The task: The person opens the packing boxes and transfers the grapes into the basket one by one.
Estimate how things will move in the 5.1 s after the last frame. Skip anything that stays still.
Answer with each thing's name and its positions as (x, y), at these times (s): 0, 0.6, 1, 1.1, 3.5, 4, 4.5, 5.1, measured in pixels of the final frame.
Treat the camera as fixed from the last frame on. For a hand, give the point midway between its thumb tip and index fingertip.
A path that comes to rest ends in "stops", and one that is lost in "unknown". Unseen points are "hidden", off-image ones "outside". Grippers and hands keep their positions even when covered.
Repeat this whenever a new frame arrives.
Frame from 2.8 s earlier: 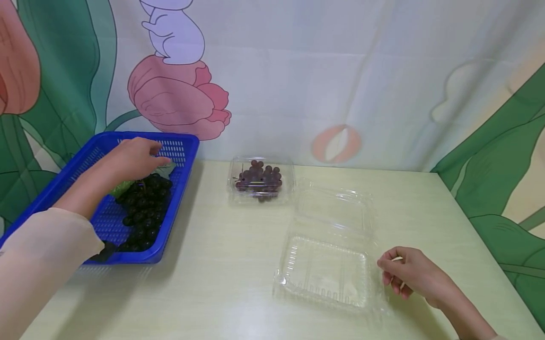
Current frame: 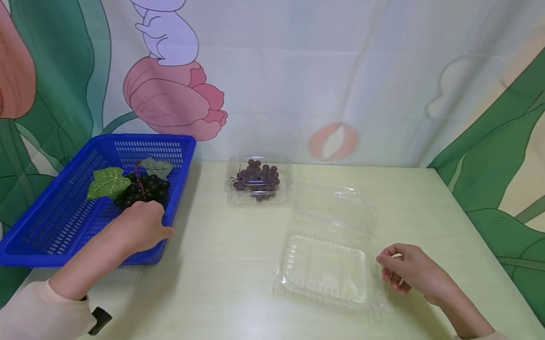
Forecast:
empty open clear plastic clamshell box: (329, 241) (337, 241) (350, 235) (354, 232) hidden hidden (409, 210) (409, 210)
right hand: (360, 251) (367, 249) (379, 244) (383, 241) unknown

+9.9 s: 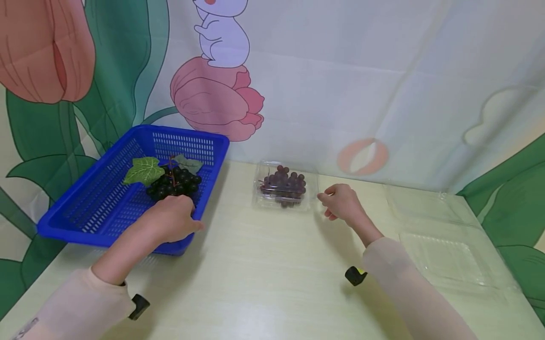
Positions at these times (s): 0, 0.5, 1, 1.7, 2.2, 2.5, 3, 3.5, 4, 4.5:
clear plastic box of red grapes: (284, 186) (284, 186) (285, 186) (289, 191) (293, 196) (294, 199) (298, 203) (302, 209) (307, 216) (313, 224)
right hand: (310, 192) (305, 193) (305, 193) (309, 199) (313, 204) (315, 207) (318, 211) (323, 218) (329, 225) (334, 232)

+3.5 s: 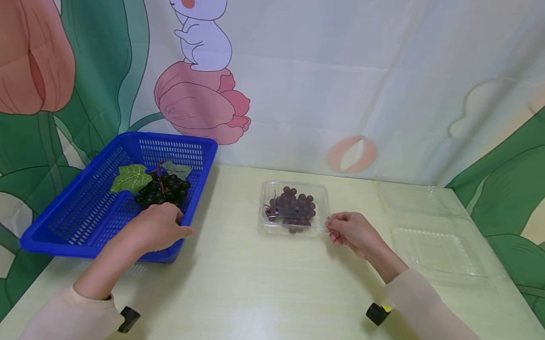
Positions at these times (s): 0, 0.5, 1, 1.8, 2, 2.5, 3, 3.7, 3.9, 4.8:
clear plastic box of red grapes: (293, 209) (298, 216) (303, 223) (309, 236) (310, 239) (313, 242) stops
right hand: (314, 216) (320, 223) (325, 230) (335, 243) (336, 245) (337, 249) stops

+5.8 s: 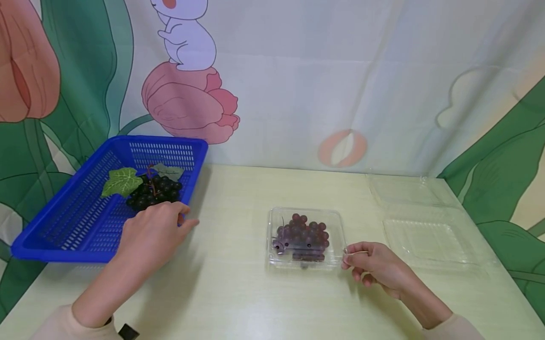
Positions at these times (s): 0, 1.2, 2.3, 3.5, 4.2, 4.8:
left hand: (198, 213) (247, 232) (265, 242) stops

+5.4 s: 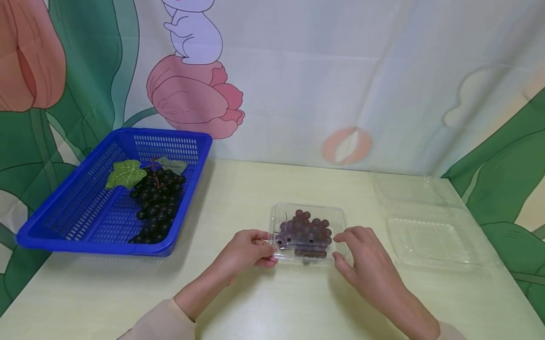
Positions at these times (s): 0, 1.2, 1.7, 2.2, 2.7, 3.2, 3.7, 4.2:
right hand: (323, 239) (289, 238) (281, 237) (273, 239) (269, 239) (268, 239) (271, 241) (270, 245)

